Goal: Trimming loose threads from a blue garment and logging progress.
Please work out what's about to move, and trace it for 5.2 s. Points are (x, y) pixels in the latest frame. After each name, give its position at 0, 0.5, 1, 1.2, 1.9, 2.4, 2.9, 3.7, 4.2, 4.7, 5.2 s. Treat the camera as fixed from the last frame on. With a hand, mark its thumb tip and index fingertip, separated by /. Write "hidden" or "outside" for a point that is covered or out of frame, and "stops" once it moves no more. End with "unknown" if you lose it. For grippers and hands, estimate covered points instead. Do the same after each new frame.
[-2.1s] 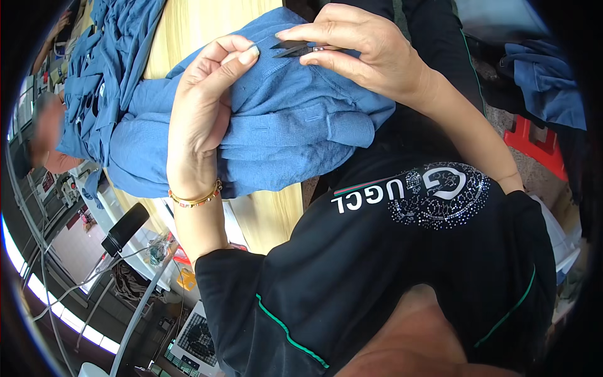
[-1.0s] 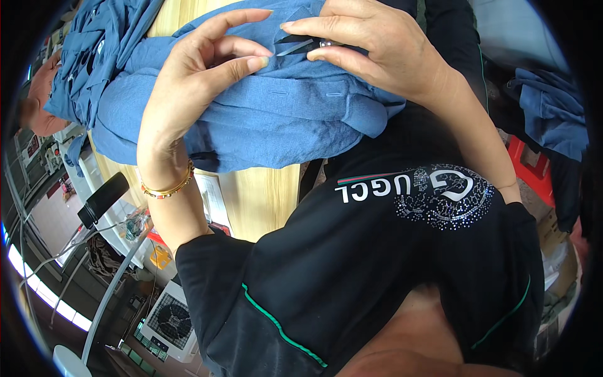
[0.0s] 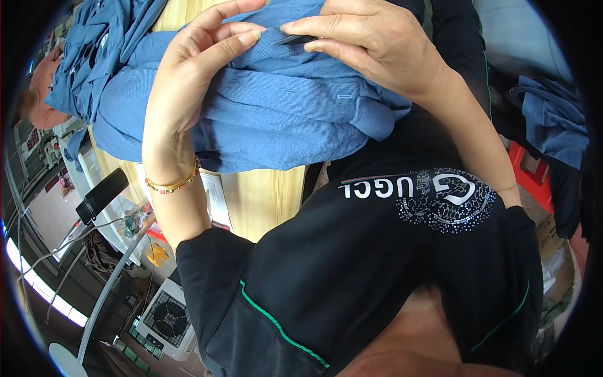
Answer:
black thread snips: (301, 40) (267, 51) (252, 49) (250, 48) (251, 44) hidden hidden hidden (424, 35) (432, 60) (439, 88)
blue button-up shirt: (262, 99) (245, 104) (232, 109) (231, 108) (242, 101) (236, 75) outside (146, 3) (122, 21) stops
blue button-up shirt: hidden hidden hidden hidden hidden (397, 58) (397, 58) (290, 15) (316, 93) (314, 52) (314, 120)
left hand: (247, 35)/(256, 3) (212, 54)/(218, 21) (185, 58)/outside (177, 62)/(179, 3) (211, 43)/(214, 10) unknown
right hand: (317, 46)/(300, 22) (281, 55)/(255, 30) (276, 52)/(252, 32) (272, 46)/(246, 28) (276, 42)/(259, 22) outside outside unknown

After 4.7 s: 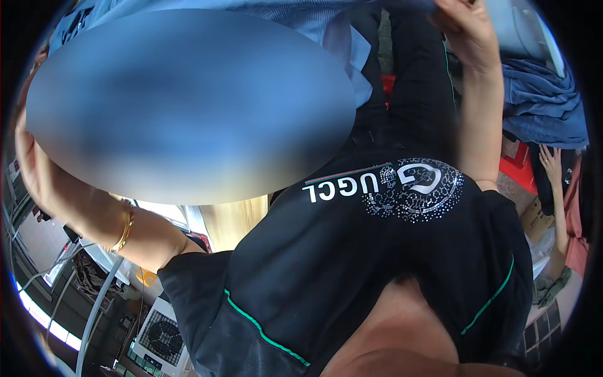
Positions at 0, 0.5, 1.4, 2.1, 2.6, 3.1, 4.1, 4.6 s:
black thread snips: (372, 52) (380, 78) (399, 74) (331, 18) (297, 52) (311, 31) (264, 53) (255, 68)
blue button-up shirt: (217, 66) (256, 123) (250, 89) (262, 73) (250, 107) (256, 93) (226, 108) (219, 107)
left hand: (38, 120)/(46, 93) (218, 130)/(216, 123) (223, 103)/(217, 100) (272, 12)/(281, 18) (254, 48)/(270, 51) (254, 57)/(247, 47) (213, 57)/(224, 51) (215, 101)/(203, 86)
right hand: outside/(443, 7) (356, 112)/(348, 100) (379, 78)/(363, 53) (324, 31)/(309, 4) (301, 63)/(287, 41) (314, 45)/(299, 18) (277, 64)/(261, 44) (265, 73)/(240, 52)

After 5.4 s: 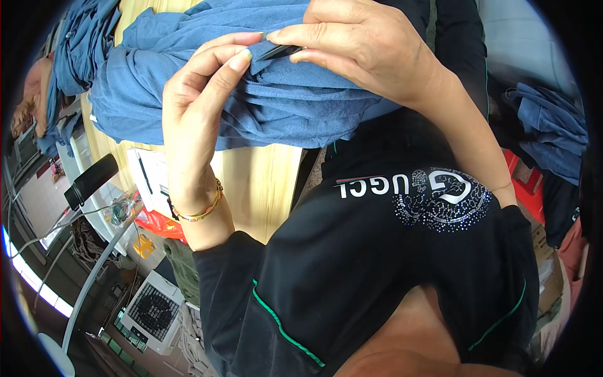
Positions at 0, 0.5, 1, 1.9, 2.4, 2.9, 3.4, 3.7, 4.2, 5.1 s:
black thread snips: (283, 51) (395, 31) (456, 35) (489, 50) (504, 59) (429, 65) (463, 33) (425, 38) (412, 30) (407, 34)
blue button-up shirt: (264, 90) (223, 56) outside stops
blue button-up shirt: hidden (397, 70) (397, 70) (395, 123) (341, 85) (341, 98) (370, 80) (353, 73) (352, 72) (343, 80)
right hand: (309, 52)/(284, 27) outside (437, 39)/(435, 20) (571, 155)/(552, 132) (491, 76)/(476, 65) (409, 72)/(412, 58) (456, 39)/(449, 8) (420, 47)/(420, 16) (407, 43)/(404, 10) (405, 47)/(399, 15)

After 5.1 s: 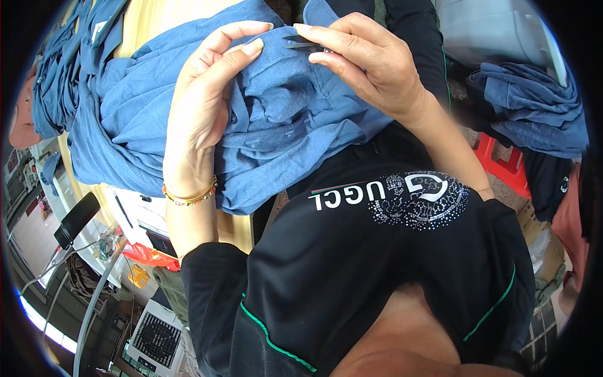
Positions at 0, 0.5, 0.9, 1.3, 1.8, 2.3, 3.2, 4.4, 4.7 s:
black thread snips: (316, 46) (299, 64) (270, 68) (263, 69) (272, 63) (289, 59) (231, 106) (381, 17) (353, 31)
blue button-up shirt: (254, 113) (233, 130) (226, 130) (223, 130) (226, 133) (212, 132) (196, 176) (143, 20) outside
blue button-up shirt: hidden hidden hidden hidden hidden hidden hidden (230, 93) (247, 85)
left hand: (254, 47)/(267, 25) (233, 88)/(232, 64) (227, 79)/(230, 51) (229, 79)/(235, 50) (236, 97)/(218, 76) (242, 108)/(217, 103) (214, 117)/(216, 109) unknown
right hand: (319, 60)/(299, 29) (300, 73)/(276, 48) (279, 74)/(256, 50) (274, 78)/(251, 62) (287, 74)/(268, 52) (290, 75)/(265, 51) (253, 99)/(224, 94) (370, 26)/(364, 9) (340, 38)/(343, 14)

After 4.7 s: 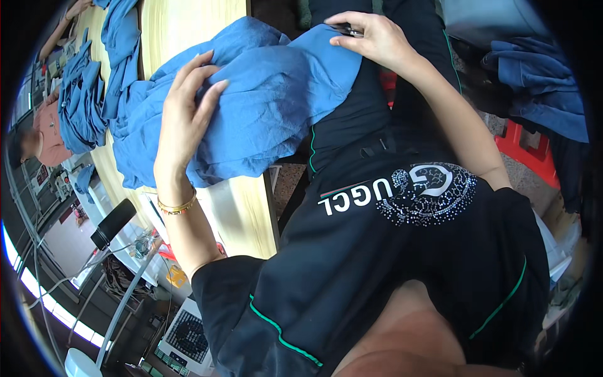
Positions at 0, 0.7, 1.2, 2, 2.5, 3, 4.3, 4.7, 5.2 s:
black thread snips: (347, 30) (467, 38) (339, 52) (306, 49) (321, 45) (300, 62) (271, 65) (285, 61) (270, 84)
blue button-up shirt: (250, 99) (271, 119) (275, 121) (263, 119) (266, 123) (254, 129) (242, 125) (251, 129) (243, 140)
left hand: (228, 85)/(221, 70) (272, 145)/(265, 130) (290, 57)/(275, 55) (262, 48)/(266, 39) (269, 81)/(254, 62) (251, 87)/(247, 82) (229, 83)/(231, 65) (246, 98)/(224, 96) (226, 102)/(226, 101)
right hand: (335, 39)/(334, 14) (476, 57)/(446, 53) (332, 66)/(317, 45) (311, 56)/(298, 35) (321, 55)/(306, 32) (300, 70)/(281, 45) (278, 77)/(260, 63) (285, 74)/(266, 50) (273, 91)/(249, 78)

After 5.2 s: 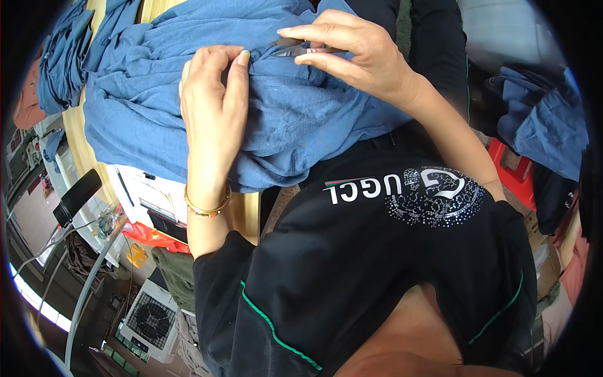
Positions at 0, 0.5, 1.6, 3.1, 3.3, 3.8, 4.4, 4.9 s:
black thread snips: (303, 47) (272, 53) hidden (418, 143) (448, 102) (419, 27) (438, 49) (425, 99)
blue button-up shirt: (259, 104) (247, 105) (137, 25) outside outside outside hidden hidden
blue button-up shirt: hidden hidden (254, 65) (316, 43) (300, 59) (324, 58) (288, 61) (277, 59)
right hand: (303, 56)/(281, 34) (286, 55)/(269, 33) (409, 9)/outside (403, 153)/(384, 102) (421, 110)/(410, 84) (404, 35)/(397, 30) (421, 54)/(412, 47) (411, 114)/(408, 109)

